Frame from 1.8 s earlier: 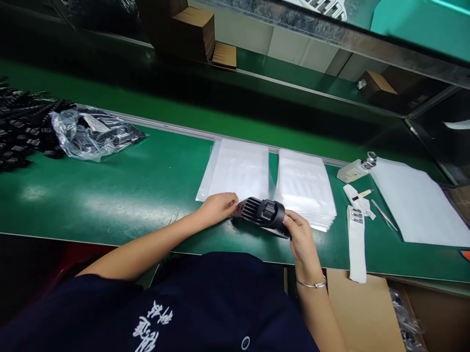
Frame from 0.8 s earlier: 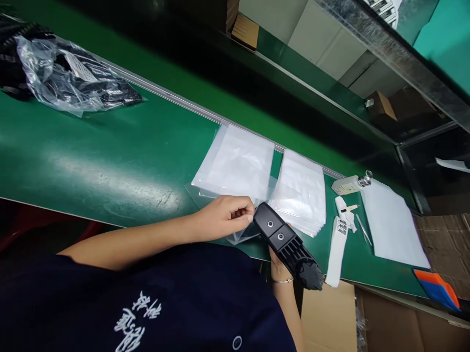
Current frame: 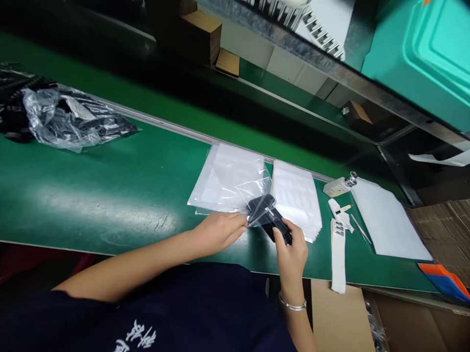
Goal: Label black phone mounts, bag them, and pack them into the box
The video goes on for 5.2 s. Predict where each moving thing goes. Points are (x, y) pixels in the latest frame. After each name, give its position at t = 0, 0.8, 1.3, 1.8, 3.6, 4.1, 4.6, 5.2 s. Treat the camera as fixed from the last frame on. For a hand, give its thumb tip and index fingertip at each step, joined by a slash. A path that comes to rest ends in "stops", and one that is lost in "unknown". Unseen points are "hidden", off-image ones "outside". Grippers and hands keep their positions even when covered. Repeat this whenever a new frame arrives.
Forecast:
black phone mount: (270, 218) (248, 242) (276, 250) outside hidden hidden hidden hidden
clear plastic bag: (236, 196) (258, 256) (276, 252) outside hidden hidden hidden hidden
black phone mount: hidden hidden hidden hidden (100, 200) (52, 174) (240, 203) (247, 226)
left hand: (245, 226)/(243, 233) (253, 238)/(269, 229) (265, 255)/(271, 206) (292, 262)/(308, 256) (278, 264)/(283, 260) (77, 177)/(46, 171) (240, 208)/(246, 197) (237, 220)/(235, 203)
right hand: (277, 228)/(281, 219) (253, 244)/(238, 238) (280, 271)/(290, 237) outside unknown

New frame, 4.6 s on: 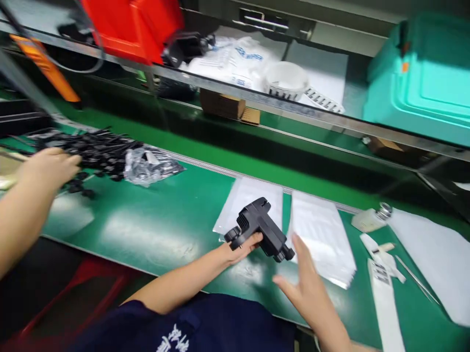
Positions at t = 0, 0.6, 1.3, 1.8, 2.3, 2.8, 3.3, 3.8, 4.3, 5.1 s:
black phone mount: (258, 230) (265, 254) (265, 258) (272, 252) (270, 255) (265, 255) (268, 258) (271, 252) (275, 241) (270, 237)
left hand: (259, 237)/(265, 226) (256, 248)/(255, 232) (255, 231)/(256, 232) (253, 267)/(262, 245) (248, 268)/(254, 238) (247, 270)/(249, 238) (249, 277)/(249, 238) (248, 236)/(250, 226) (255, 222)/(258, 220) (257, 228)/(259, 217)
right hand: (275, 268)/(286, 235) (294, 254)/(283, 255) (292, 265)/(290, 261) (294, 263)/(298, 248) (294, 267)/(296, 249) (294, 256)/(286, 259) (296, 261)/(288, 262) (294, 265)/(291, 249) (300, 249)/(299, 246) (295, 247)/(293, 244)

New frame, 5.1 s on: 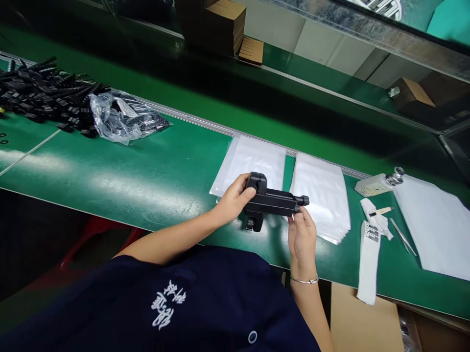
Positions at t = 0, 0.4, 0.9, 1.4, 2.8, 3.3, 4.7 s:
black phone mount: (270, 202) (271, 203) (273, 206) (267, 198) (273, 221) (275, 217) (247, 200)
left hand: (256, 193)/(258, 180) (256, 194)/(260, 180) (262, 199)/(262, 180) (248, 176)/(255, 175) (273, 198)/(280, 191) (252, 222)/(263, 186) (268, 192)/(264, 176)
right hand: (296, 211)/(293, 208) (300, 211)/(295, 207) (300, 213)/(292, 212) (298, 218)/(287, 206) (277, 228)/(274, 213) (302, 231)/(294, 209) (375, 284)/(378, 285)

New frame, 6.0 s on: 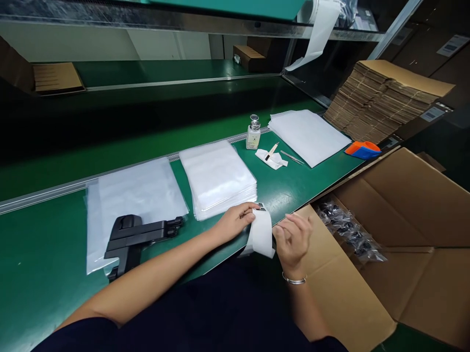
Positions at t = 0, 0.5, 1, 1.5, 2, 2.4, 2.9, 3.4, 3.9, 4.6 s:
black phone mount: (140, 238) (140, 238) (162, 239) (157, 245) (157, 245) (152, 247) (161, 243) (162, 242) (166, 240) (177, 225)
white label backing strip: (260, 233) (276, 197) (280, 190) stops
small label sticker: hidden (284, 152) (192, 212) (159, 245) (158, 246) (153, 246) (159, 245) (159, 244) (166, 237) (177, 227)
left hand: (257, 214)/(260, 210) (208, 216)/(214, 199) (135, 238)/(145, 221) (142, 244)/(148, 224) (142, 245)/(148, 225) (141, 261)/(148, 247) (142, 268)/(157, 254) (147, 264)/(159, 249) (158, 263)/(164, 247) (128, 239)/(141, 221)
right hand: (280, 221)/(278, 219) (275, 172)/(286, 157) (190, 211)/(194, 218) (161, 235)/(167, 241) (158, 237)/(167, 242) (158, 238)/(165, 244) (173, 240)/(168, 222) (174, 239)/(166, 224) (176, 239)/(169, 226) (194, 230)/(186, 210)

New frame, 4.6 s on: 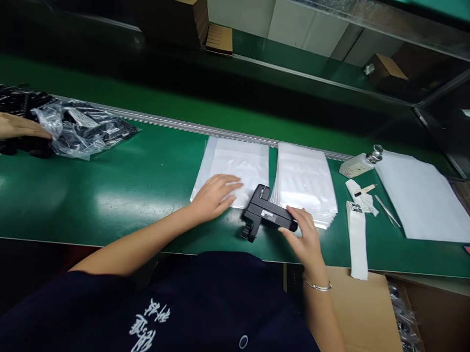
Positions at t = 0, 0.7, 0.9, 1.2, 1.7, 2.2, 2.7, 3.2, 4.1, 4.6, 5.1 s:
black phone mount: (267, 212) (249, 221) (252, 222) (253, 222) (280, 219) (277, 213) (263, 212) (255, 220) (261, 219) (262, 220) (270, 217)
small label sticker: (269, 215) (248, 224) (251, 225) (253, 225) (283, 221) (279, 216) (263, 219) (262, 221) (261, 224) (263, 226) (271, 222)
left hand: (234, 199)/(244, 190) (241, 235)/(246, 225) (244, 238)/(250, 226) (247, 240)/(253, 226) (228, 207)/(235, 202) (224, 209)/(226, 209) (261, 214)/(253, 172) (252, 220)/(244, 179) (251, 198)/(254, 183) (245, 191)/(252, 173) (239, 197)/(245, 183)
right hand: (281, 228)/(286, 208) (259, 231)/(259, 214) (259, 231)/(259, 214) (259, 231)/(259, 212) (295, 232)/(302, 216) (292, 228)/(304, 210) (272, 227)/(281, 209) (265, 231)/(270, 213) (279, 234)/(272, 225) (278, 237)/(292, 218) (284, 236)/(308, 221)

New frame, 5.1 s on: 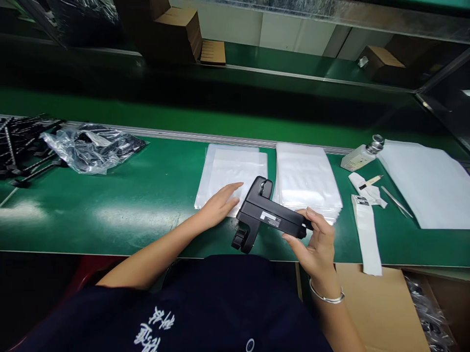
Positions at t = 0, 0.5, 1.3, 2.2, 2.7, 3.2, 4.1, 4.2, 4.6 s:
black phone mount: (269, 214) (266, 218) (263, 219) (259, 221) (258, 213) (273, 219) (253, 220) (252, 218) (255, 227)
small label sticker: (270, 219) (274, 208) (262, 226) (260, 221) (258, 223) (278, 208) (251, 224) (250, 226) (256, 221)
left hand: (239, 198)/(244, 185) (240, 204)/(245, 194) (228, 217)/(236, 212) (230, 202)/(238, 197) (255, 218)/(249, 183) unknown
right hand: (285, 232)/(306, 214) (291, 220)/(300, 201) (278, 239)/(295, 239) (278, 234)/(295, 214) (269, 232)/(272, 226) (296, 221)/(311, 204) (268, 238)/(279, 222) (264, 237)/(270, 223) (274, 231)/(288, 208)

